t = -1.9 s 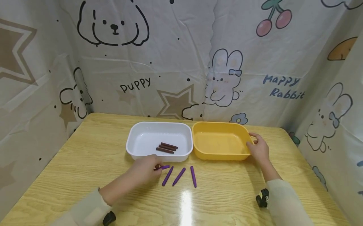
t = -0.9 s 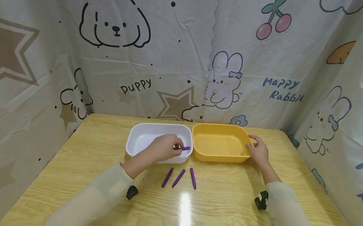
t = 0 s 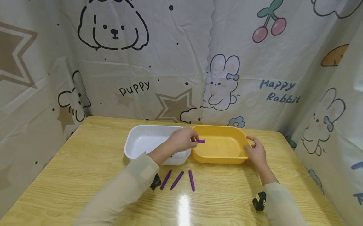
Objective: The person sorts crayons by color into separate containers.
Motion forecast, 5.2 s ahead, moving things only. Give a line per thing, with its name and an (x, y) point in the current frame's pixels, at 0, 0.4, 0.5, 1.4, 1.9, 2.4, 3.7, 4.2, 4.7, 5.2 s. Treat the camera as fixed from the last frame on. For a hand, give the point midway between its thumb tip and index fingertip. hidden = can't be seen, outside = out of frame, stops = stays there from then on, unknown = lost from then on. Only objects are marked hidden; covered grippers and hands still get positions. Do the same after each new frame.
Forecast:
purple crayon: (199, 142) (205, 139) (205, 140) (211, 144) (210, 146) (207, 151) stops
left hand: (197, 142) (204, 140) (204, 140) (210, 145) (208, 147) (208, 145) (194, 157) (185, 165) (176, 172) (169, 173)

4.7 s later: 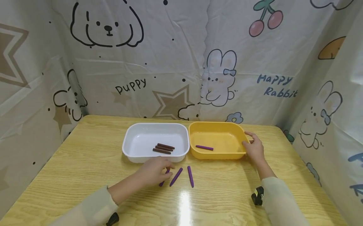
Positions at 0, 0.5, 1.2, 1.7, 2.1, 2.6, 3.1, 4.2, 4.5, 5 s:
purple crayon: (164, 178) (164, 178) (167, 173) (166, 173) (166, 173) (174, 168) (180, 158) (194, 140) (198, 140) (201, 138)
left hand: (174, 170) (168, 170) (167, 173) (165, 176) (166, 174) (173, 168) (180, 159) (193, 142) (197, 141) (200, 138)

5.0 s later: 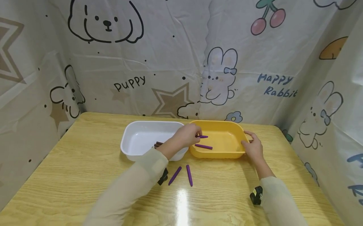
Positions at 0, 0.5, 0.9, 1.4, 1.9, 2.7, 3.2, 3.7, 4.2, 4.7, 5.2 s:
purple crayon: (201, 137) (205, 137) (207, 139) (207, 142) hidden hidden hidden hidden hidden hidden hidden
purple crayon: (175, 176) (175, 176) (175, 176) (175, 176) (175, 176) (175, 176) (175, 176) (175, 176) (175, 176) (177, 172) (188, 159)
left hand: (199, 137) (203, 137) (204, 140) (204, 142) (205, 140) (202, 140) (197, 146) (188, 161) (179, 172) (175, 174) (186, 160)

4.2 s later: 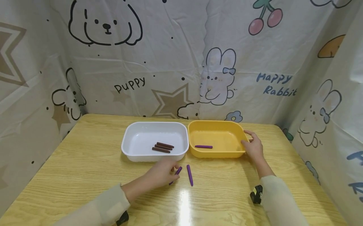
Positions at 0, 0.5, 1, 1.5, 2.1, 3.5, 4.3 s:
purple crayon: (176, 174) (177, 171) (187, 159) (198, 141) (203, 136) (202, 143) hidden
left hand: (179, 172) (175, 174) (186, 160) (197, 142) (201, 137) (202, 139) (205, 140)

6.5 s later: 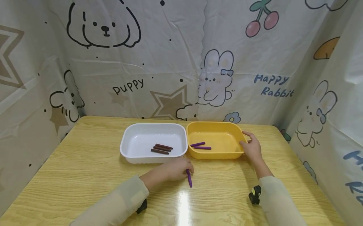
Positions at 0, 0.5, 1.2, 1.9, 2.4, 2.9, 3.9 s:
purple crayon: (189, 178) (192, 179) (201, 172) (206, 142) (206, 135) (204, 136) (197, 141)
left hand: (190, 173) (188, 177) (196, 172) (203, 145) (203, 137) (200, 137) (201, 134)

